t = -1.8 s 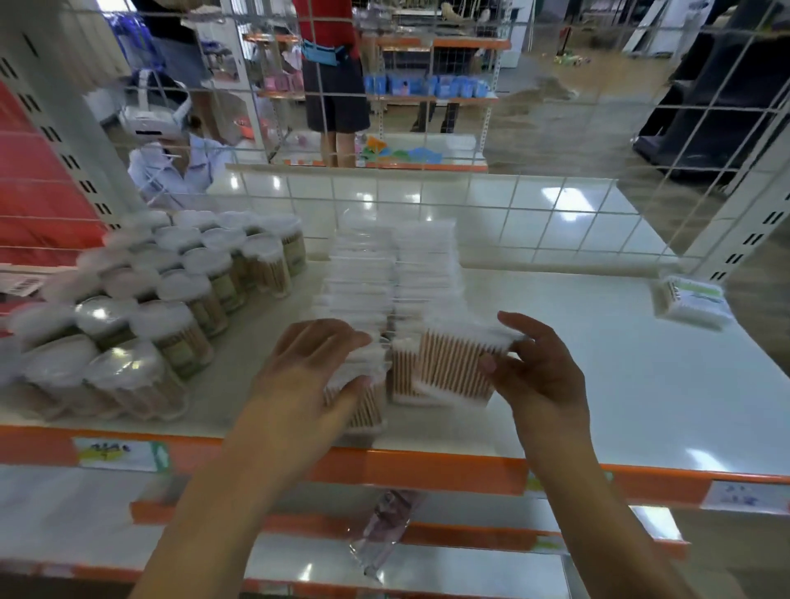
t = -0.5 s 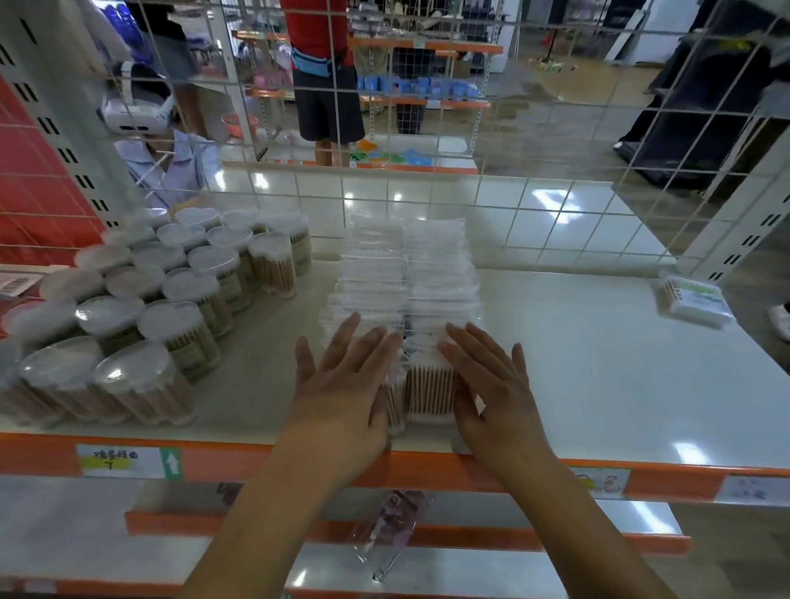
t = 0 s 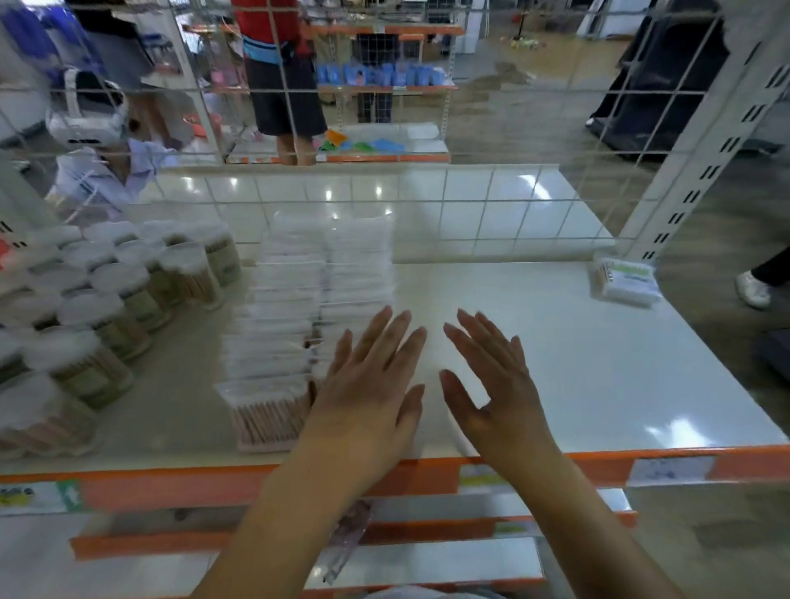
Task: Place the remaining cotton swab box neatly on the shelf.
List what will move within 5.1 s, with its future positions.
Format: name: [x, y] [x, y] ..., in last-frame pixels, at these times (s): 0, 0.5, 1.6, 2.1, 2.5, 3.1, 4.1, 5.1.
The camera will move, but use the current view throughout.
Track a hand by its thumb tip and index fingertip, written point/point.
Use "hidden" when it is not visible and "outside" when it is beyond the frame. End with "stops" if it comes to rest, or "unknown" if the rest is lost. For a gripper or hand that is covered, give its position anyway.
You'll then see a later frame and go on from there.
cotton swab bag with green label: [627, 282] [627, 282] [608, 276] [611, 275] [631, 274] [633, 305] [649, 297] [582, 305]
left hand: [426, 367]/[428, 302] [577, 367]/[571, 317] [604, 300]/[588, 281] [591, 309]/[581, 284] [598, 303]/[587, 276] [629, 337]/[625, 297] [687, 328]/[640, 296] [524, 332]/[515, 305]
right hand: [442, 367]/[443, 318] [601, 362]/[587, 318] [606, 265]/[652, 263] [608, 271]/[640, 264] [640, 281]/[659, 252] [648, 315]/[671, 276] [664, 311]/[671, 298] [588, 311]/[604, 282]

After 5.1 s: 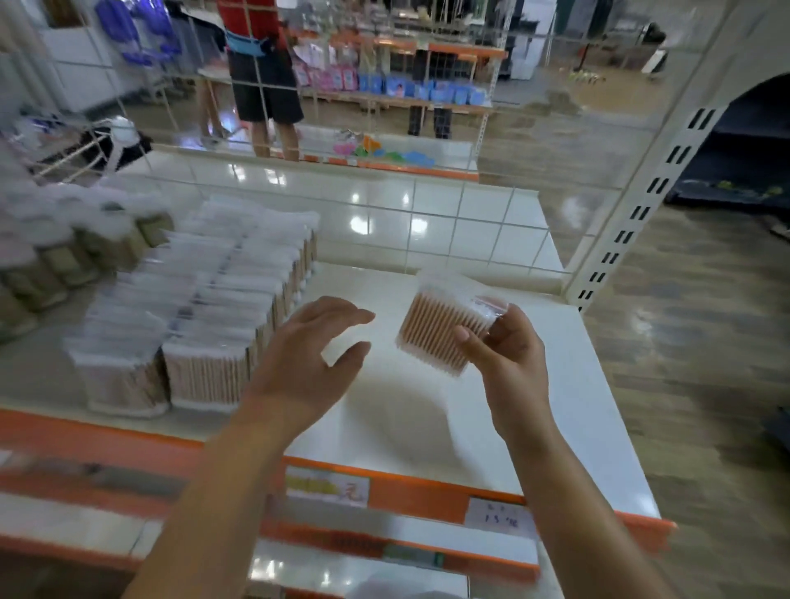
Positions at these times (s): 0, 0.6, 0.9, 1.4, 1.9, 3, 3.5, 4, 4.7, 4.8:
cotton swab bag with green label: [447, 325] [206, 375] [188, 397] [154, 394] stops
left hand: [365, 340]/[375, 313] [103, 359]/[131, 340] [107, 371]/[142, 343] [94, 366]/[135, 322] [63, 372]/[109, 322] outside outside outside outside outside
right hand: [453, 332]/[467, 304] [221, 378]/[222, 343] [217, 385]/[222, 338] [158, 388]/[167, 332] [96, 385]/[135, 311] outside outside outside outside outside

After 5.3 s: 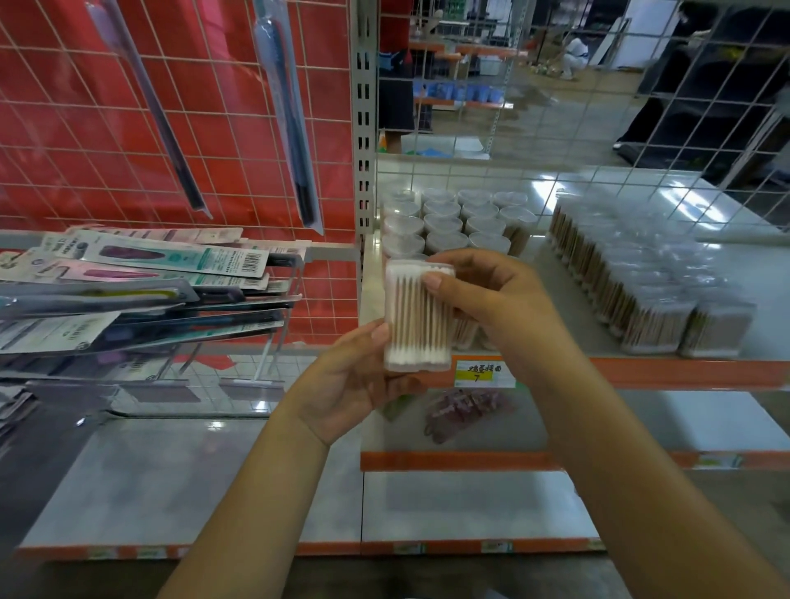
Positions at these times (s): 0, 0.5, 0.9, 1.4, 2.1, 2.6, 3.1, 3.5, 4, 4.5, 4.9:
heart-shaped cotton swab box: [418, 316] [423, 292] [429, 289] [419, 284] [403, 301] [409, 310] [410, 310] [410, 311] [418, 308] stops
left hand: [399, 331]/[432, 318] [448, 315]/[416, 276] [441, 325]/[410, 261] [439, 326]/[401, 253] [398, 356]/[380, 305] [395, 361]/[383, 313] [400, 364]/[387, 317] [403, 369]/[390, 320] [408, 364]/[402, 324] [417, 370]/[411, 334] [418, 373]/[416, 333]
right hand: [424, 278]/[425, 263] [421, 267]/[435, 234] [457, 268]/[436, 237] [420, 273]/[436, 216] [388, 316]/[411, 262] [398, 320]/[414, 282] [404, 322]/[417, 287] [403, 325]/[417, 290] [462, 325]/[450, 265] [469, 317]/[462, 284] [468, 320]/[468, 289]

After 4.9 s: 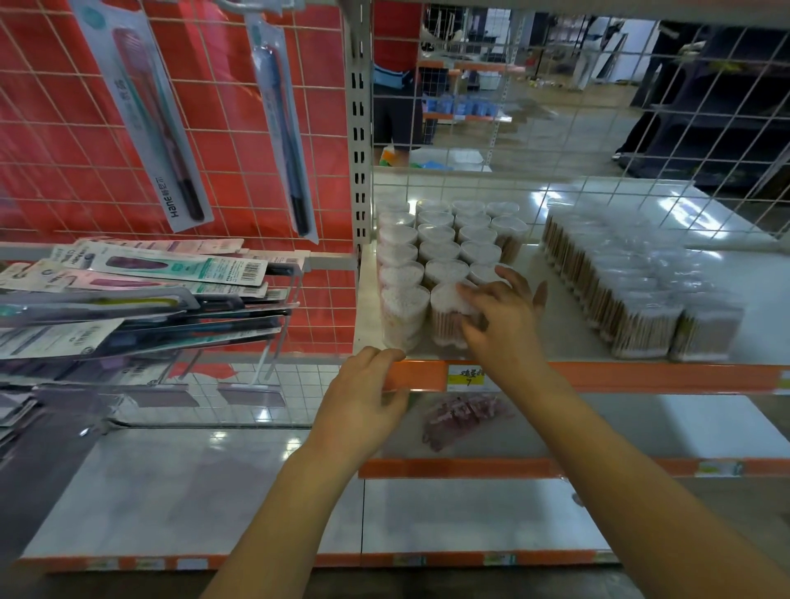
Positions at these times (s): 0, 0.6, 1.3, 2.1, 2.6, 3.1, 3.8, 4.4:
heart-shaped cotton swab box: [452, 315] [463, 300] [447, 312] [435, 309] [441, 299] [437, 311] [473, 285] [451, 321]
left hand: [409, 376]/[407, 337] [438, 346]/[426, 294] [449, 351]/[439, 303] [472, 355]/[442, 293] [448, 348]/[430, 281] [466, 354]/[417, 278] [420, 336]/[409, 287] [412, 329]/[415, 310]
right hand: [458, 326]/[459, 295] [466, 284]/[476, 246] [451, 291]/[460, 253] [441, 291]/[447, 241] [458, 282]/[457, 239] [436, 284]/[442, 258] [469, 285]/[485, 239] [440, 333]/[452, 299]

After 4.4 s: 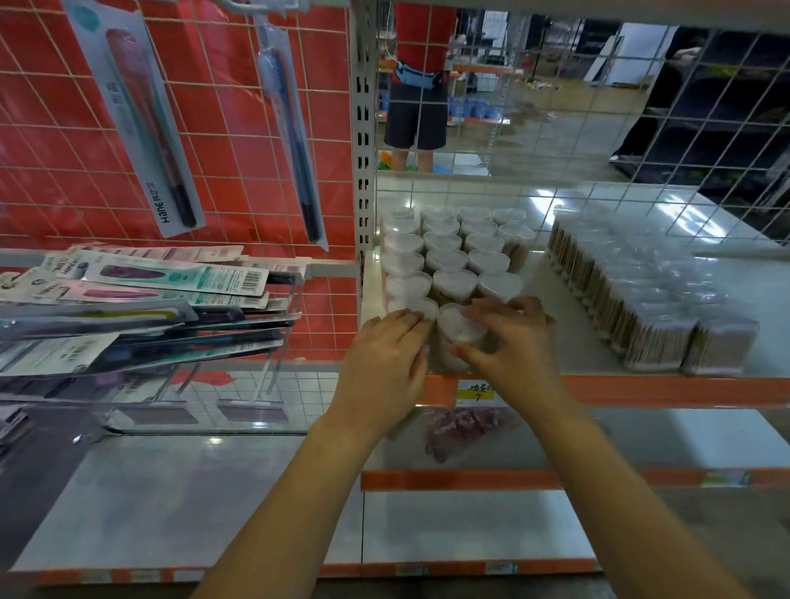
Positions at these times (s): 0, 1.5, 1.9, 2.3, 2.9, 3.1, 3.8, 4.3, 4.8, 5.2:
heart-shaped cotton swab box: hidden [510, 336] [508, 332] [523, 324] [536, 311] [534, 312] [527, 294] [526, 308] [535, 309] [544, 307]
left hand: [422, 345]/[424, 324] [468, 338]/[462, 325] [468, 331]/[462, 318] [492, 321]/[492, 298] [515, 335]/[515, 294] [520, 332]/[514, 290] [538, 325]/[516, 281] [507, 330]/[509, 301] [538, 351]/[505, 292] [544, 349]/[517, 281]
right hand: [450, 347]/[461, 311] [520, 342]/[509, 304] [505, 342]/[510, 305] [520, 329]/[539, 279] [538, 294]/[573, 230] [536, 303]/[562, 244] [530, 303]/[535, 244] [531, 309]/[521, 280] [535, 313]/[532, 277] [520, 319]/[561, 244]

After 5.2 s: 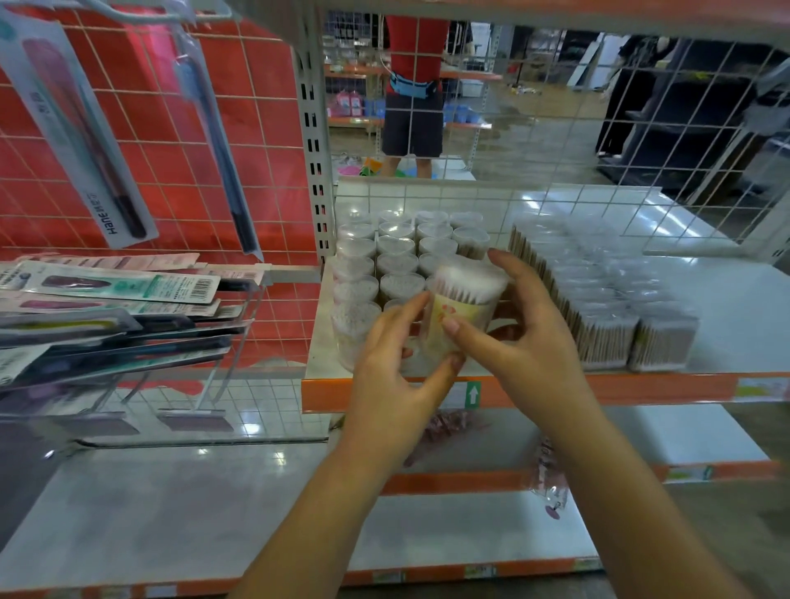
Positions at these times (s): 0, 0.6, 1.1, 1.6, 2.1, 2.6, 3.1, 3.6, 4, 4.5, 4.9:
heart-shaped cotton swab box: [460, 309] [470, 339] [453, 336] [454, 337] [454, 337] [454, 337] [454, 337] [454, 337] hidden hidden hidden
heart-shaped cotton swab box: [470, 242] [470, 242] [470, 242] [470, 242] [470, 242] [470, 246] [484, 247] [486, 246] [439, 300] [429, 324] [416, 318]
left hand: [464, 351]/[435, 284] [377, 344]/[368, 321] [370, 362]/[372, 345] [387, 328]/[385, 318] [445, 246]/[444, 230] [440, 230]/[439, 216] [451, 260]/[449, 247] [467, 284]/[459, 244] [431, 301]/[452, 290] [416, 334]/[467, 337] [448, 348]/[415, 313]
right hand: [437, 321]/[479, 247] [454, 353]/[484, 303] [442, 353]/[466, 303] [470, 324]/[471, 299] [491, 250]/[491, 233] [473, 250]/[475, 226] [489, 254]/[491, 228] [492, 251]/[495, 208] [451, 281]/[459, 242] [445, 302]/[447, 264] [410, 330]/[439, 270]

